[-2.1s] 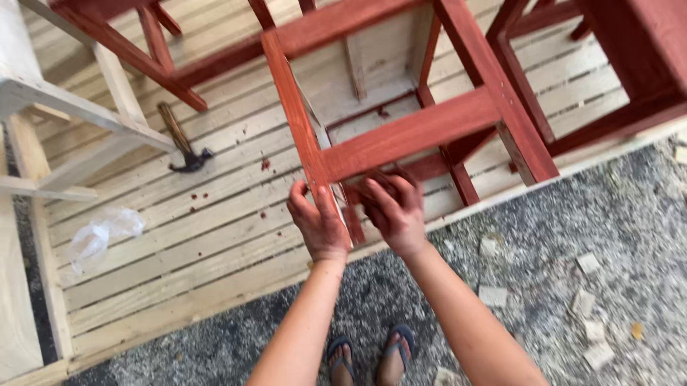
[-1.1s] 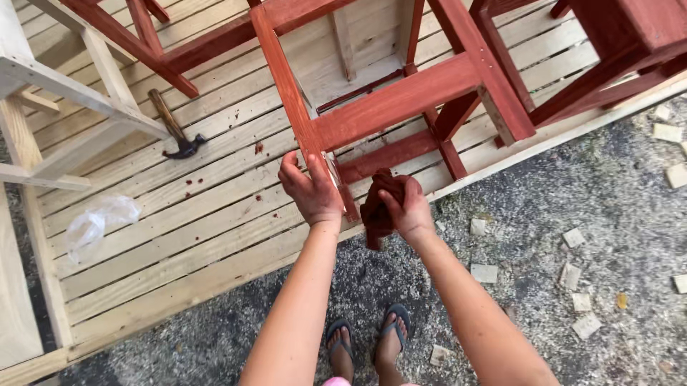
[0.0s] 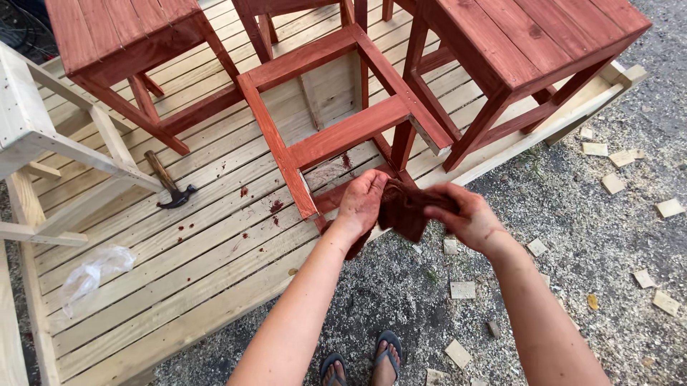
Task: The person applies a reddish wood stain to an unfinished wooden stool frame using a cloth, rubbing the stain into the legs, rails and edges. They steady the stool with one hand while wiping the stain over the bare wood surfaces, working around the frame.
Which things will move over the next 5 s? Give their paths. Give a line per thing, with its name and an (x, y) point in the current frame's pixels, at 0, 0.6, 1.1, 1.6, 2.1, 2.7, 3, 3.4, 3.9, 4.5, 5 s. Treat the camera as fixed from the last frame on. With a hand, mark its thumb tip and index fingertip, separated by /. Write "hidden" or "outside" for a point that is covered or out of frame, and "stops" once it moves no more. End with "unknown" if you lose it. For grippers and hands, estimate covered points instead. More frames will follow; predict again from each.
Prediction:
red-stained cloth rag: (401, 210) (352, 220) (329, 232) (319, 206) (320, 204) (342, 234) (348, 221) (342, 236) (331, 210) (378, 185) (374, 184)
left hand: (386, 175)/(387, 183) (276, 186)/(276, 189) (276, 197)/(280, 197) (282, 193)/(277, 194) (295, 203)/(286, 205) (304, 198)/(295, 205) (304, 197)/(292, 204) (297, 199)/(291, 204) (302, 196)/(293, 202) (307, 200)/(283, 193) (344, 212)/(372, 189)
right hand: (426, 213)/(427, 197) (360, 209)/(339, 213) (331, 245)/(323, 227) (305, 213)/(310, 209) (307, 206)/(314, 198) (323, 184)/(310, 202) (314, 189)/(306, 210) (344, 229)/(338, 248) (324, 208)/(316, 214) (395, 171)/(382, 160) (408, 155)/(378, 152)

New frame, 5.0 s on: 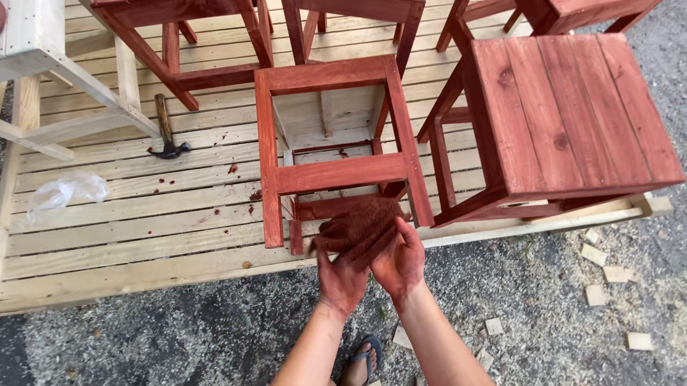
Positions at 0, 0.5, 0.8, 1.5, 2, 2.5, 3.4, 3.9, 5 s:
red-stained cloth rag: (360, 229) (400, 242) (378, 221) (394, 229) (375, 219) (376, 222) (381, 213) (382, 212) (372, 211)
left hand: (321, 243)/(358, 229) (397, 238)/(395, 243) (421, 214)/(415, 216) (412, 203)/(406, 198) (410, 223)/(405, 220) (413, 225)/(407, 217) (424, 217)/(416, 217) (420, 221)/(415, 218) (305, 241)/(310, 225)
right hand: (400, 220)/(375, 203) (497, 245)/(476, 240) (468, 228)/(449, 223) (454, 219)/(429, 223) (455, 220)/(428, 224) (456, 223)/(436, 225) (459, 220)/(447, 220) (457, 213)/(449, 217) (393, 203)/(375, 190)

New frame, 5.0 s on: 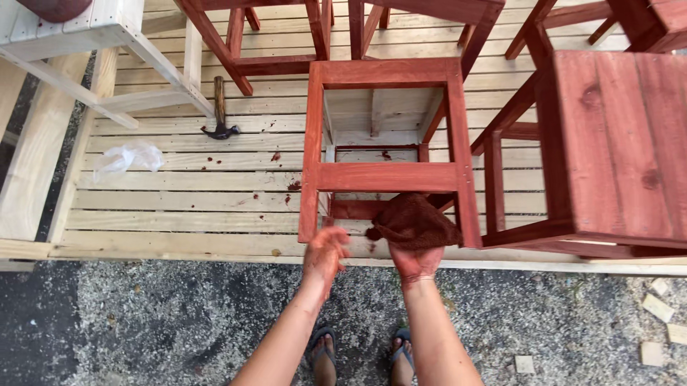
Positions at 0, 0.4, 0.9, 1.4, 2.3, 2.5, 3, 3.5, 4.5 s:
red-stained cloth rag: (413, 222) (434, 219) (358, 184) (357, 175) (384, 224) (405, 181) (445, 198) (437, 188) (373, 215)
left hand: (338, 243)/(346, 227) (333, 198)/(309, 180) (345, 210)/(319, 187) (348, 212)/(318, 184) (344, 212)/(317, 187) (342, 213)/(315, 188) (335, 211)/(309, 188) (335, 212)/(310, 189) (344, 210)/(319, 185)
right hand: (438, 217)/(420, 200) (461, 212)/(453, 192) (383, 190)/(368, 177) (387, 186)/(367, 170) (423, 220)/(404, 197) (445, 212)/(437, 191) (457, 221)/(466, 192) (451, 226)/(461, 193) (380, 223)/(385, 196)

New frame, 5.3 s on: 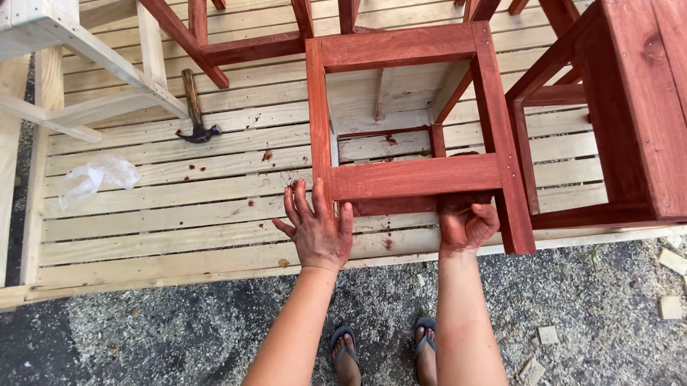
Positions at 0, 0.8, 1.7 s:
red-stained cloth rag: (465, 196) (402, 212) (361, 204)
left hand: (348, 205)/(318, 181) (348, 202)/(320, 179) (338, 193)/(318, 173)
right hand: (477, 209)/(489, 174) (460, 171)/(453, 161) (391, 172)/(350, 184)

